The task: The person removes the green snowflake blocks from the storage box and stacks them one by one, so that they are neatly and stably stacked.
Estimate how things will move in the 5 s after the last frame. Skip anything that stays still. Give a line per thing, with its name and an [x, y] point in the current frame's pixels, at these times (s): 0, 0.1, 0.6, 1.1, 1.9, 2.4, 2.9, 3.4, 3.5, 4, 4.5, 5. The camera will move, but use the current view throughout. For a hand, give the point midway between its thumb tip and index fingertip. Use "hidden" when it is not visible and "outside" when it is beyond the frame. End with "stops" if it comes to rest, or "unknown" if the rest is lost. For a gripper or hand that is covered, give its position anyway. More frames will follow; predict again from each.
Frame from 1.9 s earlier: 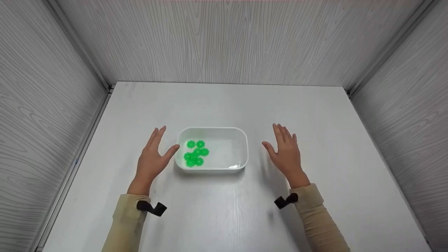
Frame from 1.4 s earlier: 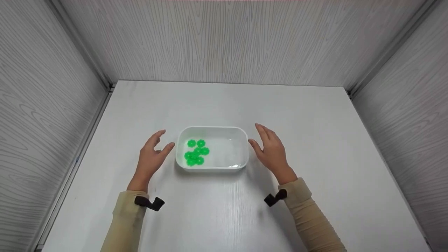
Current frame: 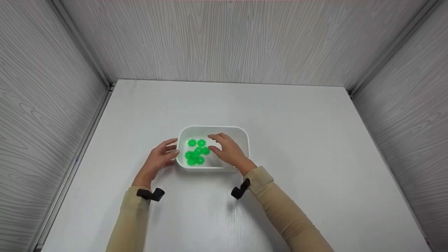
green snowflake block: [206, 151] [206, 151] [206, 151] [206, 150] [205, 147] [208, 145] [215, 143] [221, 143] [222, 143] [228, 142] [237, 142] [251, 142]
right hand: [206, 139] [204, 140] [203, 145] [203, 147] [203, 145] [205, 142] [212, 140] [219, 141] [220, 141] [225, 141] [235, 141] [248, 141]

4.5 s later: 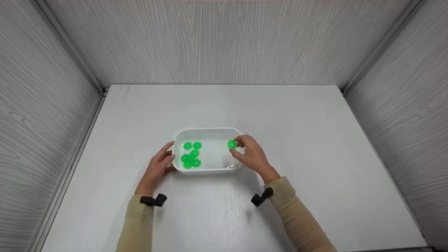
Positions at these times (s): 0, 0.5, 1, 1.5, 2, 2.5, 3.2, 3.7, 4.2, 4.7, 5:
green snowflake block: [232, 144] [246, 144] [258, 148] [268, 153] [272, 158] stops
right hand: [230, 143] [243, 142] [255, 146] [265, 151] [270, 155] [269, 156] [262, 151] [250, 142] [229, 141] [213, 142] [206, 142]

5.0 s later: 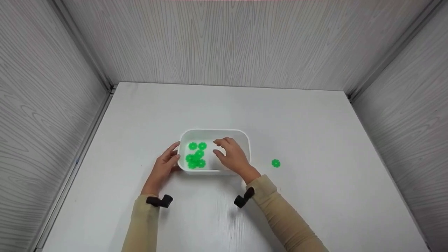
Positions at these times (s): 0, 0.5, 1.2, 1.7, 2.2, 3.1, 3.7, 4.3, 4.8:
green snowflake block: [195, 158] [195, 158] [195, 158] [196, 157] [196, 156] [205, 154] [215, 152] [225, 150] [237, 148]
right hand: [211, 143] [199, 148] [194, 152] [193, 154] [193, 155] [202, 151] [212, 150] [223, 148] [234, 146]

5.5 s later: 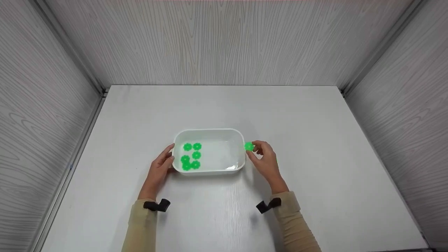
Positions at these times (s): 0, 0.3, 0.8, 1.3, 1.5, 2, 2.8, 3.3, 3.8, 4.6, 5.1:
green snowflake block: [249, 146] [258, 148] [272, 155] [273, 158] stops
right hand: [247, 144] [255, 146] [268, 152] [270, 155] [269, 156] [268, 157] [269, 153] [264, 149] [252, 141] [217, 146] [202, 148]

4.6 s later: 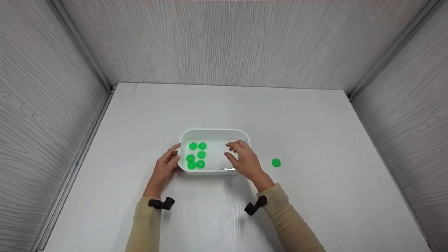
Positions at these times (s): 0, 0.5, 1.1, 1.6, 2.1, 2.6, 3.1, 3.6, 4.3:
green snowflake block: [202, 155] [202, 155] [202, 155] [202, 155] [202, 154] [203, 154] [207, 152] [211, 149] [219, 144]
right hand: [223, 146] [208, 148] [200, 148] [199, 152] [198, 154] [200, 152] [203, 149] [208, 147] [216, 141]

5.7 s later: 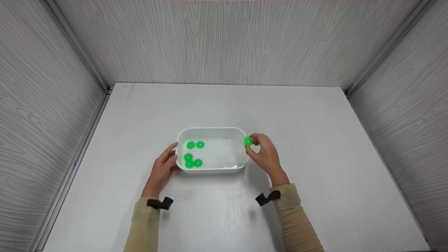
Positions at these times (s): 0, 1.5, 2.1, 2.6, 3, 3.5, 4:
green snowflake block: [248, 141] [275, 158] stops
right hand: [246, 138] [272, 155] [271, 155] [271, 155] [272, 153] [260, 144] [243, 142]

